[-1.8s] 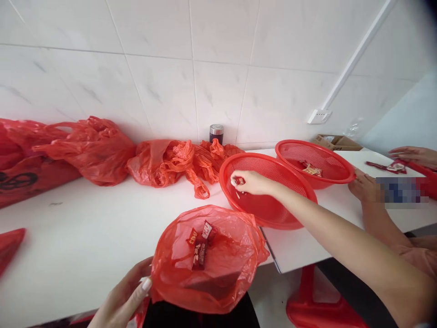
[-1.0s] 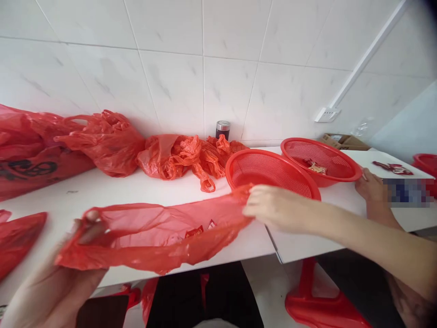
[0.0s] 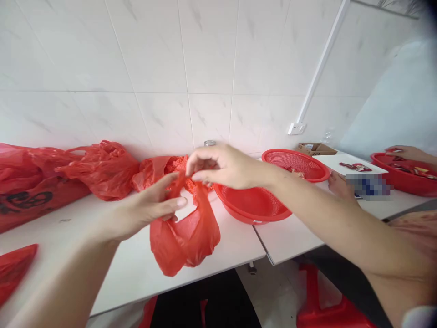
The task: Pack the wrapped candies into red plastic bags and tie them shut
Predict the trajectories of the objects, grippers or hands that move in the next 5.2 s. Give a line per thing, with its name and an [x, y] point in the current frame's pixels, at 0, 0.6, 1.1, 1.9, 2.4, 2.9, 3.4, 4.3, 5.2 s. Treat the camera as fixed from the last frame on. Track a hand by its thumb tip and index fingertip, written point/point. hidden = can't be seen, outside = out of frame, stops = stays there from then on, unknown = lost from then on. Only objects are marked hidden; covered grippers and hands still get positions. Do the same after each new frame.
red plastic bag: [184, 232] [175, 242] [174, 232] [176, 244] [178, 246] [183, 241] [176, 242] [99, 249] [11, 276]
left hand: [183, 197]/[185, 179] [176, 189]/[177, 210] [176, 204]/[177, 210] [140, 235]/[151, 238] [161, 224]/[167, 228] [161, 228]/[164, 230] [146, 233]/[152, 245] [99, 223]/[94, 232] [181, 206]/[185, 197]
right hand: [196, 178]/[190, 179] [196, 192]/[196, 191] [182, 201]/[171, 192] [192, 209]/[200, 213] [181, 226]/[185, 223] [192, 215]/[194, 216] [201, 210]/[200, 210] [198, 212]/[200, 204] [215, 167]/[217, 162]

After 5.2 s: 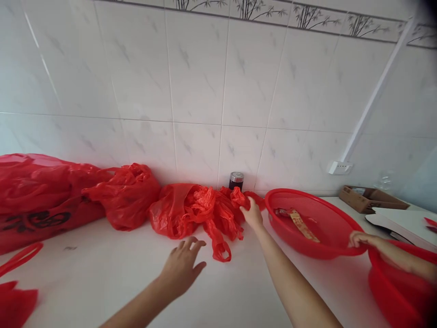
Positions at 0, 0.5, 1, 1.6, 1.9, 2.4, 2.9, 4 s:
red plastic bag: [237, 200] [234, 182] [232, 252] outside outside outside outside outside
left hand: [201, 262]/[206, 246] [216, 225]/[222, 220] [178, 262]/[180, 264] outside outside outside outside outside
right hand: [244, 206]/[247, 200] [245, 182]/[242, 178] [264, 231]/[259, 226] outside [287, 317]/[269, 301] outside outside [290, 325]/[269, 306]

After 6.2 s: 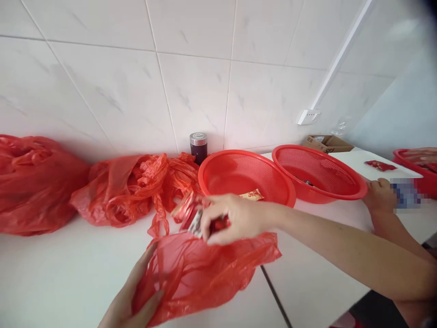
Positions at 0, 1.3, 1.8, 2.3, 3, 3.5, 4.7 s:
red plastic bag: hidden [198, 288] [175, 314] hidden hidden outside hidden
handful of red wrapped candies: [198, 217] [205, 283] hidden hidden hidden hidden hidden
handful of yellow and red wrapped candies: [252, 195] [227, 194] [189, 316] hidden hidden hidden hidden
right hand: [211, 235]/[207, 235] [229, 207]/[221, 200] [227, 300]/[222, 274] [296, 254]/[267, 260] unknown

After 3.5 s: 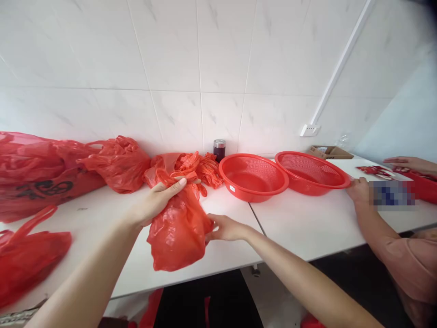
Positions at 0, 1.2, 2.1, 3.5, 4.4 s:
red plastic bag: [179, 230] [194, 230] [197, 226] [202, 237] [203, 226]
right hand: [206, 234]/[202, 217] [204, 190]/[203, 190] [209, 188]/[200, 185] [216, 214]/[220, 215] [227, 204]/[228, 205]

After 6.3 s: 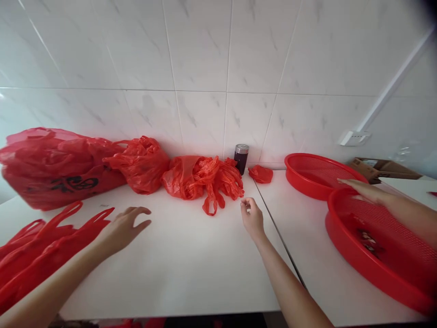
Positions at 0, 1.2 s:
red plastic bag: [261, 173] [233, 209]
left hand: [149, 219]/[149, 214] [212, 201]/[214, 209]
right hand: [243, 203]/[241, 203] [262, 212]/[265, 211]

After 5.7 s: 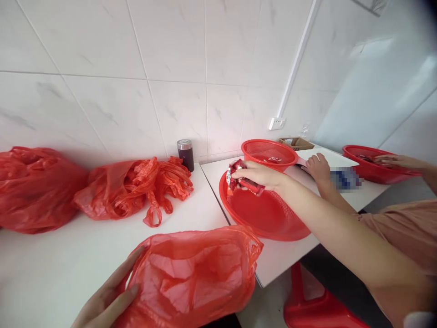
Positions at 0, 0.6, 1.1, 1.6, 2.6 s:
red plastic bag: [191, 278] [177, 270] [180, 279] [151, 264] outside
handful of dark red wrapped candies: [242, 179] [184, 270] [187, 283] hidden hidden
left hand: [140, 277]/[143, 248] [115, 299]/[101, 261] [121, 259]/[128, 260] [51, 265]/[65, 261] [117, 238]/[136, 254]
right hand: [225, 185]/[222, 187] [208, 234]/[199, 218] [207, 230]/[219, 230] [220, 180]/[224, 187] [76, 247]/[88, 222]

